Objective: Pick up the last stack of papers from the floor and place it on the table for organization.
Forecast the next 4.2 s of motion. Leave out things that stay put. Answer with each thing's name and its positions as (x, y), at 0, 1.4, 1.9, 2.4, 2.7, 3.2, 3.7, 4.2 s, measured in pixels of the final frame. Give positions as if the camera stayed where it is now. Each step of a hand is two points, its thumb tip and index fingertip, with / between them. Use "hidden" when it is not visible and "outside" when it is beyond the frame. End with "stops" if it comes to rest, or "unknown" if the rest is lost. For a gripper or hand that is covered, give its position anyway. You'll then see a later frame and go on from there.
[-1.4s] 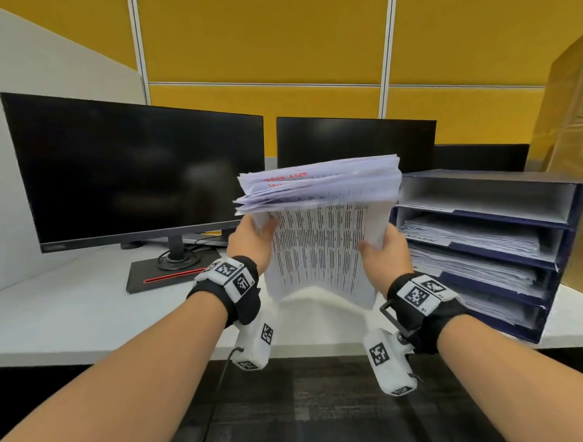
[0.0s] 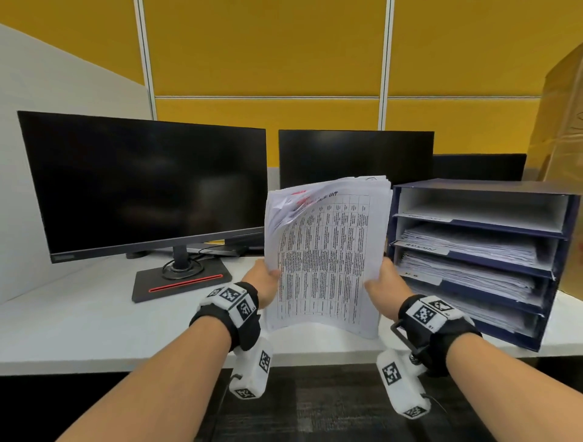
stack of printed papers: (325, 256) (372, 218) (451, 249) (459, 261) (386, 243) (344, 255) stops
left hand: (280, 267)/(275, 267) (320, 239)/(316, 233) (390, 251)/(384, 252) (392, 253)/(380, 255) (329, 255)/(325, 251) (306, 207)/(304, 208) (306, 207)/(297, 207) (300, 195)/(294, 196)
right hand: (370, 280)/(368, 263) (428, 252)/(425, 230) (530, 293)/(518, 283) (552, 302)/(522, 288) (437, 288)/(429, 275) (383, 287)/(382, 267) (384, 222)/(386, 206) (385, 223)/(390, 201)

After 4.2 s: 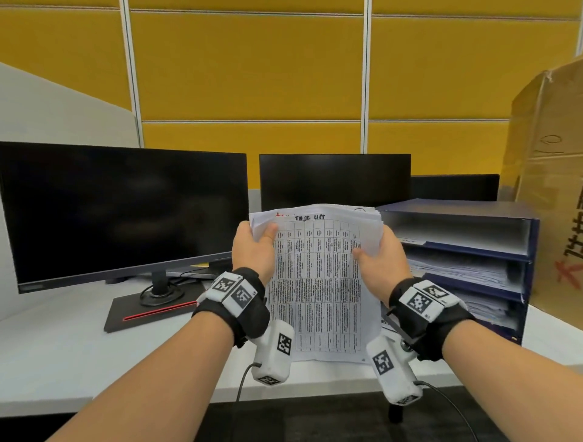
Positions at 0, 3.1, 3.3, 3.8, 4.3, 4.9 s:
stack of printed papers: (319, 283) (430, 257) (433, 251) (438, 237) (450, 238) (444, 231)
left hand: (271, 221)/(266, 223) (378, 253)/(360, 259) (378, 239)/(368, 241) (381, 225)/(379, 228) (394, 237)/(384, 231) (389, 236)/(387, 237)
right hand: (356, 247)/(361, 225) (484, 261)/(484, 264) (488, 266)/(476, 274) (498, 253)/(488, 252) (494, 260)/(512, 255) (496, 243)/(515, 250)

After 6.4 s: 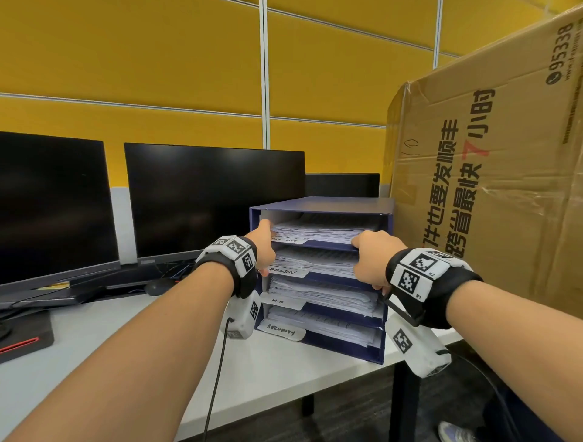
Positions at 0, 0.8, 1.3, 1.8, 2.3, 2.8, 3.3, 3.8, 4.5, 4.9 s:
left hand: (265, 259)/(271, 233) (253, 253)/(273, 236) (261, 263)/(273, 242) (262, 261)/(274, 239) (273, 254)/(274, 223) (277, 251)/(277, 241) (272, 249)/(273, 238) (262, 240)/(272, 228) (254, 282)/(268, 274) (261, 285)/(278, 265)
right hand: (357, 265)/(355, 257) (358, 261)/(349, 249) (354, 275)/(356, 238) (357, 274)/(362, 239) (357, 261)/(372, 244) (351, 259)/(364, 249) (356, 261)/(365, 244) (354, 263)/(362, 232) (349, 309)/(349, 286) (350, 307)/(357, 274)

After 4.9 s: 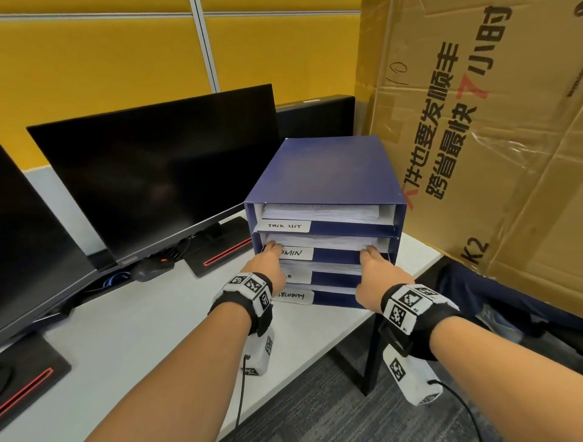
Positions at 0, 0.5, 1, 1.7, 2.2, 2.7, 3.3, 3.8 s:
left hand: (273, 274)/(280, 245) (268, 284)/(275, 271) (285, 287)/(280, 265) (280, 293)/(282, 262) (269, 312)/(278, 288) (285, 303)/(283, 286) (279, 300)/(286, 281) (275, 300)/(285, 284)
right hand: (363, 286)/(361, 247) (369, 303)/(361, 282) (361, 294)/(367, 277) (361, 298)/(362, 274) (371, 315)/(365, 293) (353, 303)/(352, 295) (351, 299)/(354, 302) (361, 314)/(360, 295)

